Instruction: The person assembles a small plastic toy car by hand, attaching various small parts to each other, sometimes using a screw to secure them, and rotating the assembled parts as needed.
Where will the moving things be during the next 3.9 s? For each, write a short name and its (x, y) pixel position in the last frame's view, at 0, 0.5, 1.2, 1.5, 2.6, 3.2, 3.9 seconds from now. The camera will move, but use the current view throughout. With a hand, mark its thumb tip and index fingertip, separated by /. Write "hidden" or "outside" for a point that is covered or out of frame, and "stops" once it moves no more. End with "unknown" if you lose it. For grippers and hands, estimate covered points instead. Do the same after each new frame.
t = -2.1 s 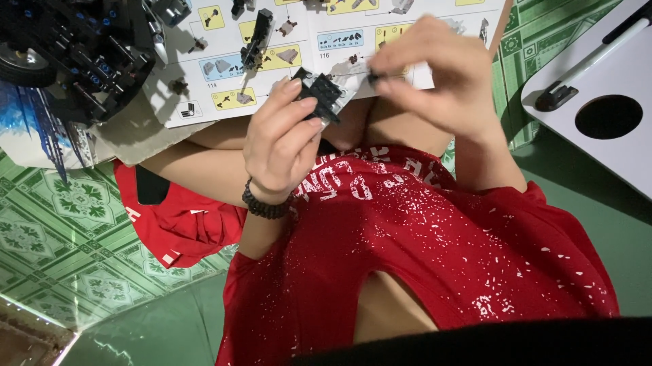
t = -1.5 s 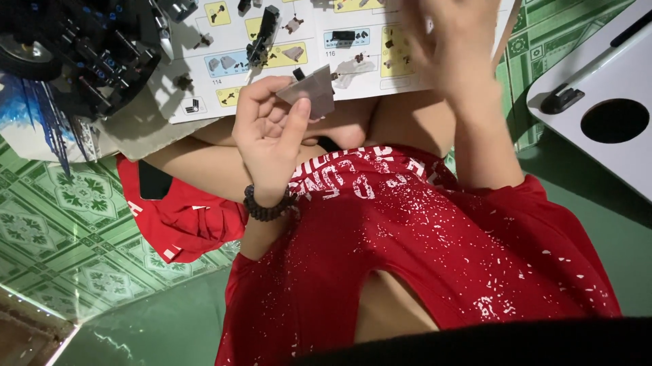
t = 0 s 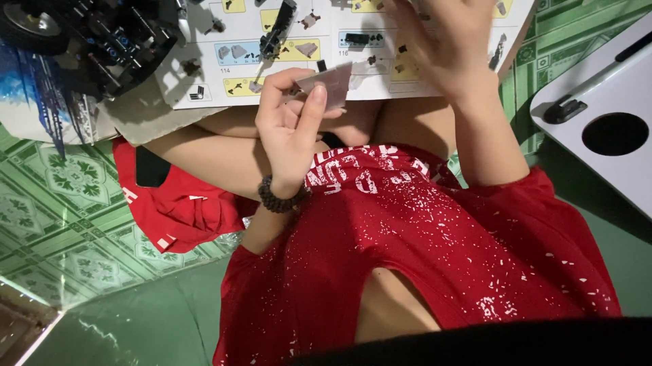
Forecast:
large gray brick panel with black underside: (328, 86) (356, 100) (358, 95) (372, 83) (368, 97) (361, 111) (349, 122)
black and gray brick assembly with white rod: (277, 30) (285, 25) (309, 87) (321, 91) (313, 85) (334, 82) (340, 79)
left hand: (321, 95)/(308, 72) (307, 42)/(283, 7) (315, 103)/(302, 61) (320, 107)/(308, 72) (309, 92)/(282, 60) (329, 103)/(289, 70) (340, 103)/(322, 66)
right hand: (388, 10)/(393, 12) (384, 96)/(373, 101) (374, 97)/(365, 80) (383, 87)/(379, 56) (378, 96)/(383, 72) (374, 113)/(376, 90) (359, 122)/(369, 78)

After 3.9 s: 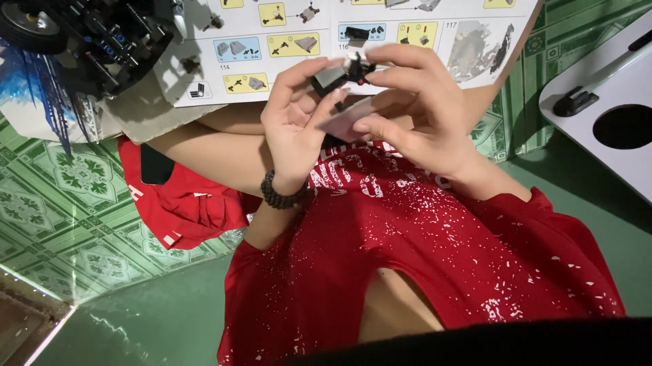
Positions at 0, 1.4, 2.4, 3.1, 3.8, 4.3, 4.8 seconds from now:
black and gray brick assembly with white rod: (342, 74) (370, 91) (371, 96) (372, 104) (378, 110) stops
left hand: (342, 100)/(323, 61) (353, 117)/(347, 66) (349, 123)/(338, 68) (348, 123)/(353, 87) (355, 134)/(354, 106) (357, 135)/(359, 111) (358, 130)/(352, 119)
right hand: (361, 120)/(372, 74) (372, 114)/(375, 59) (378, 105)/(369, 90) (367, 123)/(367, 101) (373, 127)/(374, 112) (370, 133)/(370, 119) (369, 133)/(365, 99)

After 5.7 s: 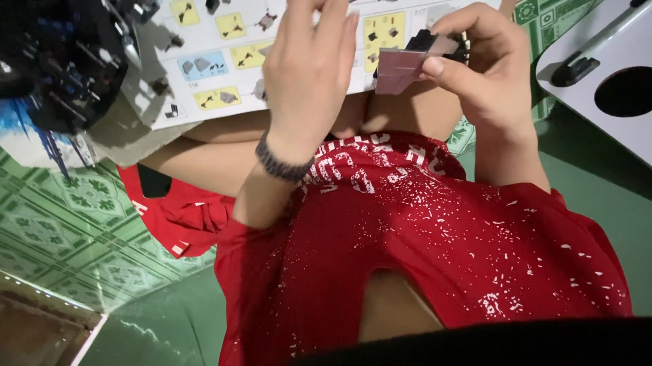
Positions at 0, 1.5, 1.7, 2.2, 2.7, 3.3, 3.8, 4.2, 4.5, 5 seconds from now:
large gray brick panel with black underside: (399, 69) (356, 78) (359, 79) (361, 80) (338, 107) (360, 88) (363, 75) (362, 27) (354, 7) (348, 3)
black and gray brick assembly with white rod: (442, 46) (391, 75) (392, 76) (387, 78) (385, 79) (402, 66) (408, 50) (410, 14) hidden hidden
small gray wedge on black bracket: (214, 4) (214, 4) (214, 4) (214, 4) (214, 4) (243, 38) (265, 64) (263, 54) (272, 60) (282, 58)
left hand: (346, 16)/outside (354, 82)/(356, 63) (357, 80)/(356, 58) (352, 79)/(349, 69) (316, 106)/(340, 85) (250, 14)/outside (250, 72)/(276, 61) (253, 65)/(259, 53) (252, 66)/(266, 63) (265, 67)/(276, 61)
right hand: (429, 67)/(435, 35) (366, 94)/(361, 70) (365, 92)/(363, 68) (363, 91)/(363, 70) (362, 96)/(360, 74) (377, 84)/(373, 55) (383, 67)/(380, 41) (373, 25)/outside outside (339, 47)/(336, 20)

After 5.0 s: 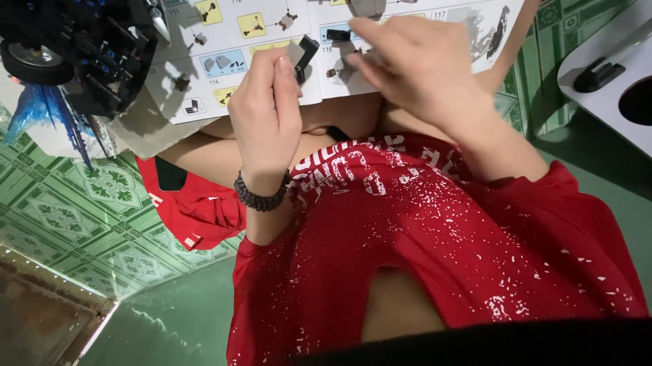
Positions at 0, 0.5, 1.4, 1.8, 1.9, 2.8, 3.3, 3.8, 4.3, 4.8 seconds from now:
small black brick plate: (338, 35) (340, 85) (329, 50) (326, 39) stops
small gray wedge on black bracket: (303, 54) (255, 49) (276, 64) (293, 62) (315, 67) (353, 76) (344, 84) (347, 83) (345, 82) (366, 60)
black connector with red dot and white rod: hidden hidden hidden hidden hidden outside outside outside (315, 7) (313, 24)
left hand: (284, 63)/(295, 58) (244, 59)/(250, 56) (265, 69)/(275, 74) (288, 76)/(295, 77) (311, 85)/(315, 86) (345, 100)/(336, 60) (338, 92)/(334, 52) (330, 91)/(345, 59) (334, 94)/(341, 75) unknown
right hand: (356, 45)/(355, 18) (353, 88)/(342, 90) (332, 60)/(321, 50) (334, 85)/(323, 56) (326, 96)/(326, 49) (369, 91)/(373, 48) (354, 103)/(363, 81) (366, 87)/(367, 58) (362, 97)/(362, 69) (371, 75)/(366, 40)

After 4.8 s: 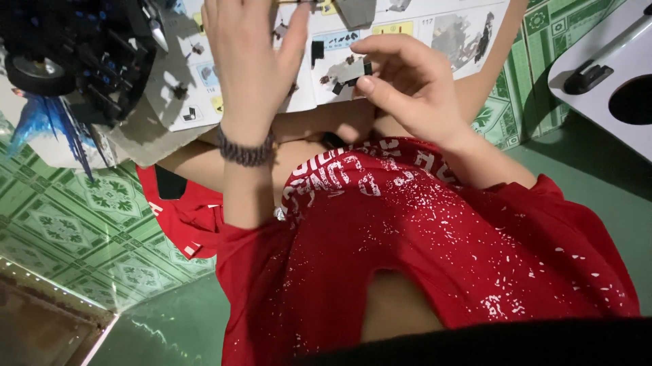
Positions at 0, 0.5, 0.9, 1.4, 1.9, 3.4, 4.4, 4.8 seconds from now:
small gray wedge on black bracket: (354, 71) (366, 64) (355, 70) (356, 70) (351, 82) (347, 97) (349, 75) (338, 83)
black connector with red dot and white rod: (302, 37) (300, 53) (298, 84) (304, 92) (317, 101) (327, 114) (331, 104) (317, 106)
right hand: (360, 84)/(354, 51) (373, 80)/(373, 52) (364, 87)/(359, 52) (363, 89)/(360, 56) (354, 97)/(344, 73) (350, 112)/(340, 93) (354, 88)/(352, 58) (344, 99)/(343, 69)

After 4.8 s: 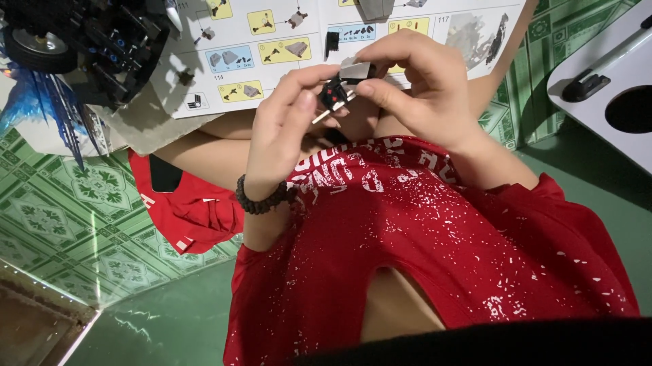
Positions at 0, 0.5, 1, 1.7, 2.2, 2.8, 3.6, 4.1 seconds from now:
small gray wedge on black bracket: (356, 73) (356, 76) (357, 77) (360, 87) (359, 86) (349, 85) (355, 68) (360, 70)
black connector with red dot and white rod: (333, 96) (333, 96) (333, 102) (335, 108) (330, 103) (327, 69) (330, 89) (337, 94)
left hand: (310, 94)/(334, 68) (329, 117)/(328, 63) (337, 121)/(331, 77) (341, 123)/(332, 88) (339, 116)/(329, 82) (323, 93)/(314, 53) (338, 108)/(322, 72) (350, 104)/(336, 71)
right hand: (360, 90)/(362, 59) (365, 93)/(363, 62) (366, 96)/(368, 66) (368, 106)/(369, 76) (362, 110)/(354, 71) (355, 103)/(359, 81) (365, 86)/(354, 56) (364, 88)/(358, 55)

